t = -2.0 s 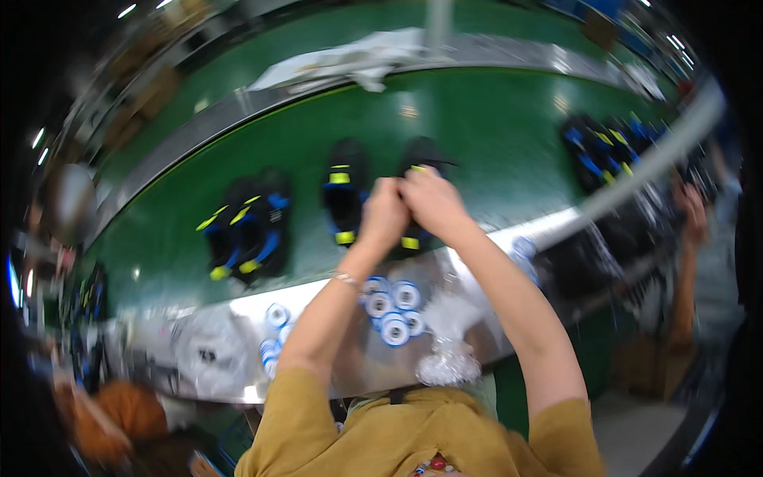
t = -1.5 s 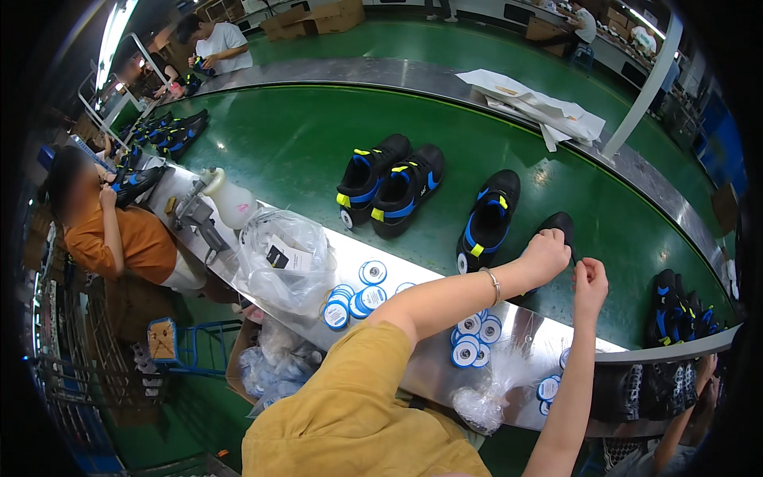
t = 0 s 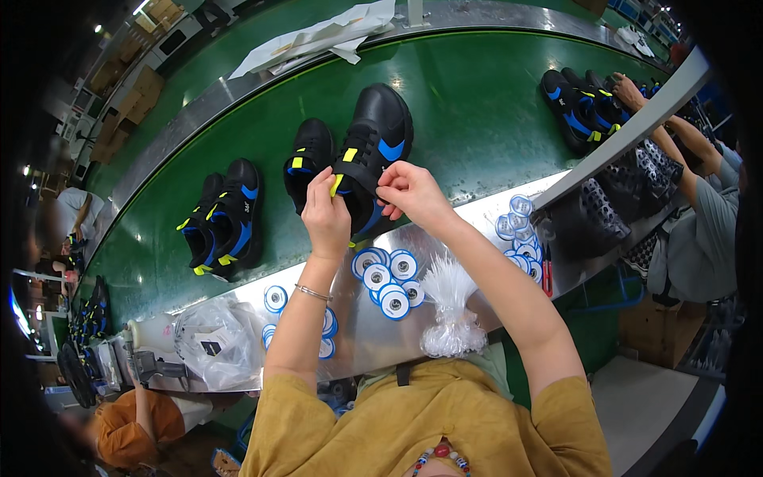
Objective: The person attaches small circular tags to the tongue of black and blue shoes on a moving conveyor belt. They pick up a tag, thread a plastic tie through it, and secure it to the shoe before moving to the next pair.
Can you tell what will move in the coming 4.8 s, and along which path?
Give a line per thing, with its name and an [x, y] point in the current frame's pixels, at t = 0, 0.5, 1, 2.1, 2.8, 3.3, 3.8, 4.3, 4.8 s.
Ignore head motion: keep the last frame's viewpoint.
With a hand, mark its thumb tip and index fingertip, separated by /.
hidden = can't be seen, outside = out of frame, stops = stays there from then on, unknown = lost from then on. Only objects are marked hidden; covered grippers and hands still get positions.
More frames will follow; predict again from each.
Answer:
black and blue shoe: [371, 155] [360, 170] [329, 202] stops
round blue and white tag: hidden hidden hidden hidden hidden [381, 273] [381, 273] [388, 289] [391, 274]
thin clear plastic tie: hidden hidden hidden hidden [415, 242] [445, 251] [444, 251] [445, 250] [426, 262]
left hand: [329, 193]/[333, 179] [335, 176]/[333, 165] [333, 276]/[332, 272] [360, 271]/[355, 266] [425, 305]/[433, 308] [377, 269]/[363, 275] [389, 287]/[365, 292] [389, 287]/[379, 297] [389, 274]/[388, 271]
right hand: [379, 190]/[382, 188] [385, 192]/[387, 196] [419, 234]/[418, 235] [415, 249]/[411, 250] [442, 224]/[433, 221] [451, 249]/[446, 252] [447, 254]/[442, 258] [448, 254]/[442, 258] [431, 267]/[424, 264]

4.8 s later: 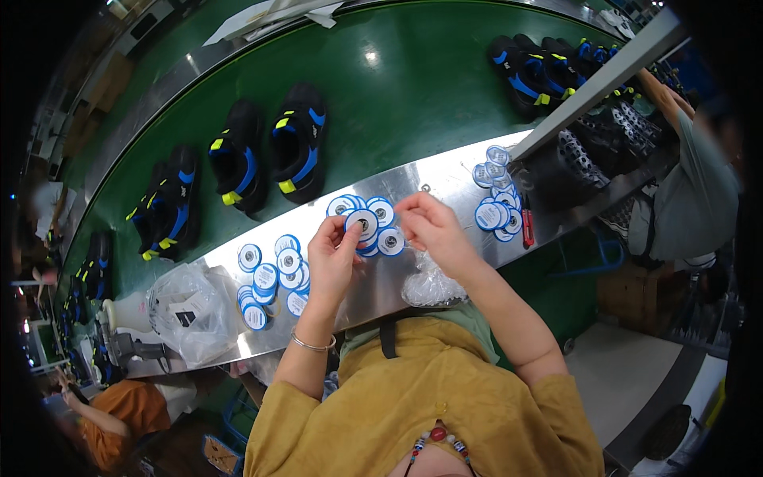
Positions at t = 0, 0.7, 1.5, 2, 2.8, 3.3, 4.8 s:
round blue and white tag: [361, 224] [384, 211] [389, 213] [419, 228] [462, 211] [462, 209] [466, 206]
thin clear plastic tie: [397, 207] [397, 208] [396, 220] [412, 220] [459, 218] stops
left hand: [359, 224]/[358, 222] [390, 223]/[387, 218] [394, 222]/[393, 226] [396, 214]/[392, 221] [489, 258]/[486, 257] [487, 261]/[486, 254] [491, 258]/[488, 251]
right hand: [403, 212]/[396, 210] [401, 214]/[398, 201] [404, 233]/[403, 227] [421, 234]/[423, 233] [454, 219]/[458, 216] [457, 221]/[461, 216] [462, 218]/[465, 214]

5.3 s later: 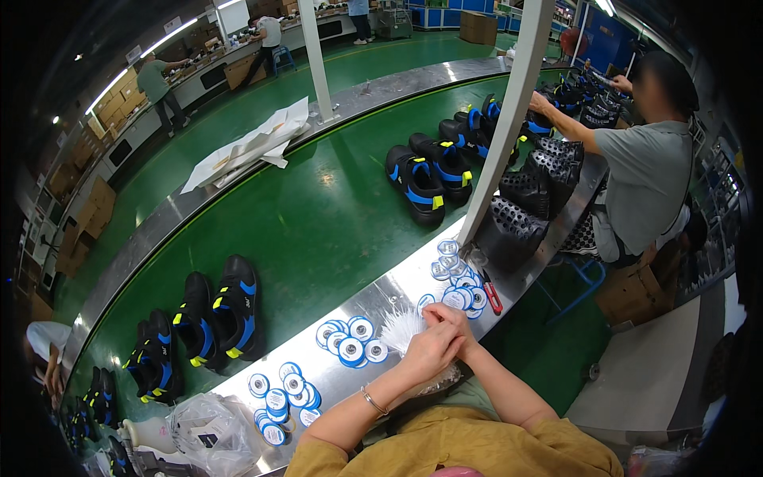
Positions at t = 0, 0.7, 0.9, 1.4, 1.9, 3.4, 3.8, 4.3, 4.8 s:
left hand: [461, 341]/[456, 336] [461, 340]/[458, 334] [461, 340]/[458, 335] [460, 339]/[457, 335] [461, 339]/[458, 334] [463, 340]/[458, 334] [463, 340]/[457, 334] [463, 343]/[459, 337] [436, 325]/[435, 320]

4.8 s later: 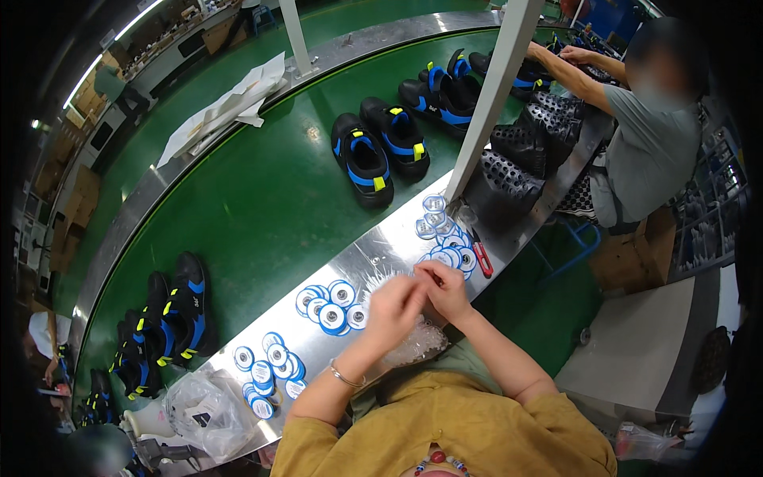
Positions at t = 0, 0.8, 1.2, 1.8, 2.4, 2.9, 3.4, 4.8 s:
round blue and white tag: [423, 265] [403, 173] hidden hidden [367, 186] [363, 206] [354, 209] [338, 221]
thin clear plastic tie: [417, 271] [389, 184] [376, 188] [372, 189] [359, 196] [352, 188] [348, 195] [333, 208]
left hand: [423, 289]/[421, 284] [365, 190]/[364, 191] [360, 192]/[364, 194] [355, 196]/[360, 198] [347, 201]/[351, 203] [355, 192]/[358, 195] [343, 197]/[346, 199] [329, 210]/[325, 196]
right hand: [418, 271]/[417, 266] [400, 187]/[402, 186] [391, 194]/[387, 192] [390, 196]/[389, 193] [371, 201]/[372, 198] [358, 184]/[355, 182] [351, 192]/[352, 192] [335, 206]/[335, 211]

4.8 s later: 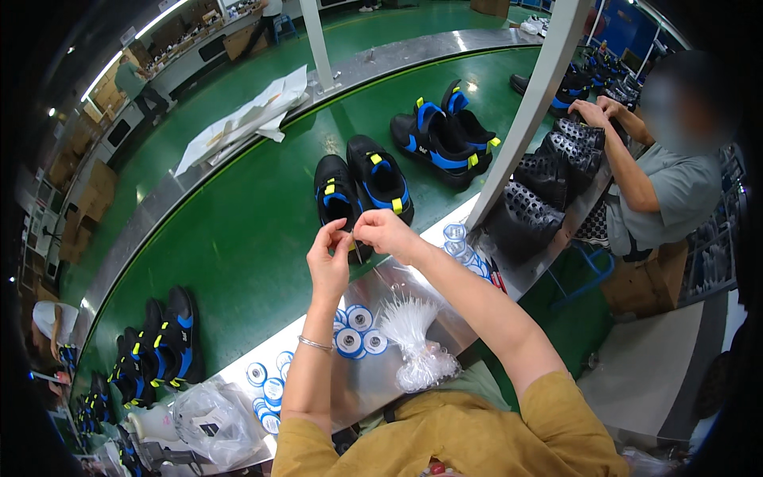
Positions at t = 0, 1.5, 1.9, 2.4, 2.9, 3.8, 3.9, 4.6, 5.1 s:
black and blue shoe: [433, 147] [433, 147] [433, 147] [433, 147] [433, 147] [433, 147] [433, 147] [433, 147] [402, 170]
round blue and white tag: [358, 250] [340, 283] [340, 283] [340, 283] [340, 283] [340, 283] [340, 283] hidden hidden
round blue and white tag: hidden [353, 332] [351, 333] [343, 322] [354, 314] [359, 312] [360, 311] [414, 264] [450, 251]
thin clear plastic tie: hidden [393, 274] [387, 291] [374, 304] [367, 313] [364, 310] [363, 309] [408, 254] [447, 241]
left hand: [348, 235]/[344, 220] [365, 329]/[353, 317] [351, 324]/[339, 323] [337, 315]/[336, 314] [352, 311]/[346, 307] [356, 313]/[357, 310] [356, 312]/[356, 308] [395, 239]/[397, 236] [413, 202]/[421, 179]
right hand: [354, 232]/[355, 236] [400, 266]/[395, 267] [395, 280]/[391, 282] [377, 306]/[377, 307] [368, 314]/[375, 314] [370, 314]/[370, 311] [370, 314]/[370, 312] [418, 262]/[417, 262] [449, 246]/[448, 245]

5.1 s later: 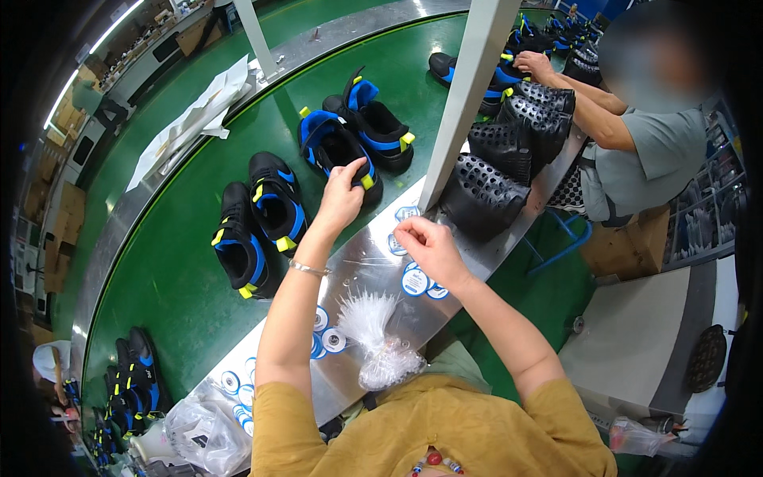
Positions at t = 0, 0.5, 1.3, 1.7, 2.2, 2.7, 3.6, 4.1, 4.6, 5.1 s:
black and blue shoe: [340, 155] [327, 175] [305, 182] [305, 182] [305, 182] [305, 182] [305, 182] [305, 182] [291, 203] [276, 211]
round blue and white tag: [398, 242] [391, 243] [336, 231] [339, 231] [332, 230] [325, 238] [315, 242] [312, 245] [316, 266] [316, 266]
thin clear plastic tie: [395, 230] [362, 206] [329, 212] [332, 205] [324, 212] [314, 218] [310, 227] [307, 223] hidden hidden
left hand: [356, 188]/[363, 161] [334, 214]/[332, 208] [314, 214]/[316, 214] [331, 210]/[333, 209] [321, 216]/[321, 218] [312, 223]/[310, 221] [307, 228]/[306, 229] [296, 229]/[295, 225] [274, 173]/[290, 153] [278, 205]/[277, 184]
right hand: [397, 236]/[397, 235] [380, 211]/[382, 212] [348, 208]/[345, 200] [336, 200]/[335, 196] [326, 206]/[325, 206] [316, 215]/[317, 216] [311, 222]/[312, 227] [316, 216]/[314, 221] [299, 178]/[305, 172] [297, 183]/[302, 182]

